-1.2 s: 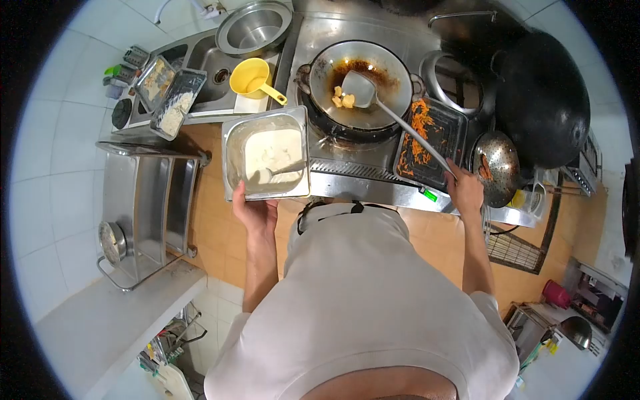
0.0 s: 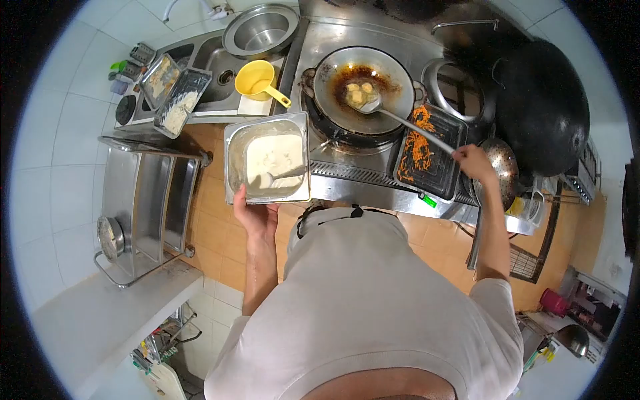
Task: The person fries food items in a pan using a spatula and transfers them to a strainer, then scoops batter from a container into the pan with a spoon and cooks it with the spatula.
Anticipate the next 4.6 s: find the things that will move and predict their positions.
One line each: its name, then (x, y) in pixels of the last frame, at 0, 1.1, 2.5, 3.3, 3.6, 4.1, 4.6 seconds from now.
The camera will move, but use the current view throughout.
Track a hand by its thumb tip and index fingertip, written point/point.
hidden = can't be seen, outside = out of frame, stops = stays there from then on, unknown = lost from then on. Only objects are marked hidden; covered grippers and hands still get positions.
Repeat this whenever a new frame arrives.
long metal spatula: (408, 124) (395, 134) (444, 117) (417, 108) (414, 103) (424, 99) (424, 105)
golden fried food pieces: (359, 93) (349, 110) (364, 94) (356, 93) (358, 96) stops
right hand: (454, 153)/(456, 156) (442, 190)/(447, 186) (480, 162)/(485, 159) (462, 141)/(464, 136) (457, 141)/(459, 132) (465, 143)/(466, 131) (463, 148)/(464, 138)

